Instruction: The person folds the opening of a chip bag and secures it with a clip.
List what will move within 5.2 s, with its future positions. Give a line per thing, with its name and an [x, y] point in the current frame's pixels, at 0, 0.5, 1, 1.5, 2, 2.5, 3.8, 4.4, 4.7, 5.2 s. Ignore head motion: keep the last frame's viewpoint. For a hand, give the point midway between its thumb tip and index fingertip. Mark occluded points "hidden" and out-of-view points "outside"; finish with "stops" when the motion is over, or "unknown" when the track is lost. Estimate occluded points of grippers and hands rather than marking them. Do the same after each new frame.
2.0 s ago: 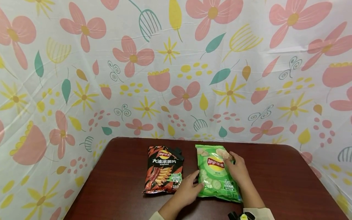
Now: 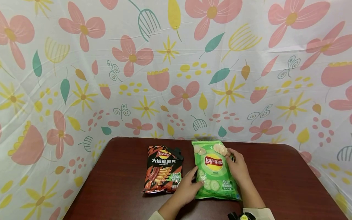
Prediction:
green Lay's chip bag: [214, 170] [213, 168] [211, 166] [208, 164] [205, 163] [203, 162] stops
left hand: [207, 172] [205, 170] [202, 167] [199, 165] [195, 162] [193, 160] [192, 159] [187, 153] [184, 149] [190, 145]
right hand: [233, 152] [233, 151] [232, 149] [231, 149] [229, 148] [227, 147] [224, 149] stops

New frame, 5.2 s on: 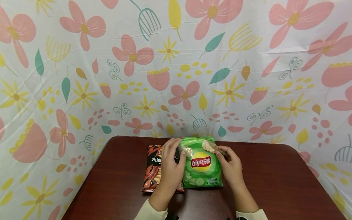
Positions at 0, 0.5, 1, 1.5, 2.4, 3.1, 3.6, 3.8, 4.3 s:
left hand: [189, 145] [205, 139] [214, 138] [214, 142] [211, 142] [211, 142] [207, 142] stops
right hand: [222, 150] [221, 149] [220, 151] [219, 151] [214, 153] [218, 155] stops

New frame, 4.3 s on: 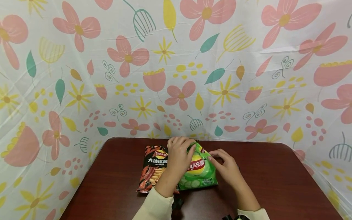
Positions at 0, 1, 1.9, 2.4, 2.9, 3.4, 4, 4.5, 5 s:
black bag clip: [236, 168] [236, 168] [231, 168] [232, 166] [228, 160] [224, 154] [220, 153] stops
right hand: [214, 156] [236, 155] [241, 165] [239, 161] [236, 157] [233, 152] [229, 152] stops

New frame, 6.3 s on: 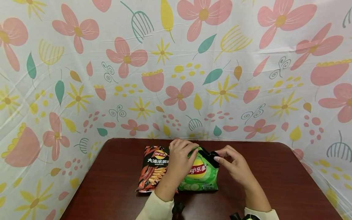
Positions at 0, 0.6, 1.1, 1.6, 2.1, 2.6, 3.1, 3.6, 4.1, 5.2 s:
left hand: [205, 148] [206, 148] [204, 146] [198, 141] [191, 141] [187, 144] [184, 146] [184, 149] stops
right hand: [221, 156] [220, 156] [220, 155] [220, 153] [220, 152] [220, 152] [221, 150] [221, 150] [221, 149] [220, 147]

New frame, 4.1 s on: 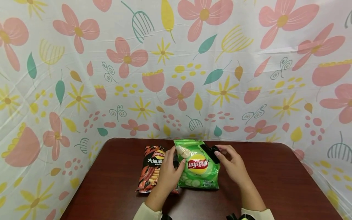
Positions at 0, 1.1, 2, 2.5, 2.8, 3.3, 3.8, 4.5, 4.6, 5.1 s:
left hand: [187, 152] [186, 152] [189, 156] [192, 162] [193, 165] [194, 168] [195, 170] stops
right hand: [222, 150] [220, 147] [220, 148] [220, 150] [219, 152] [217, 155] [217, 157] stops

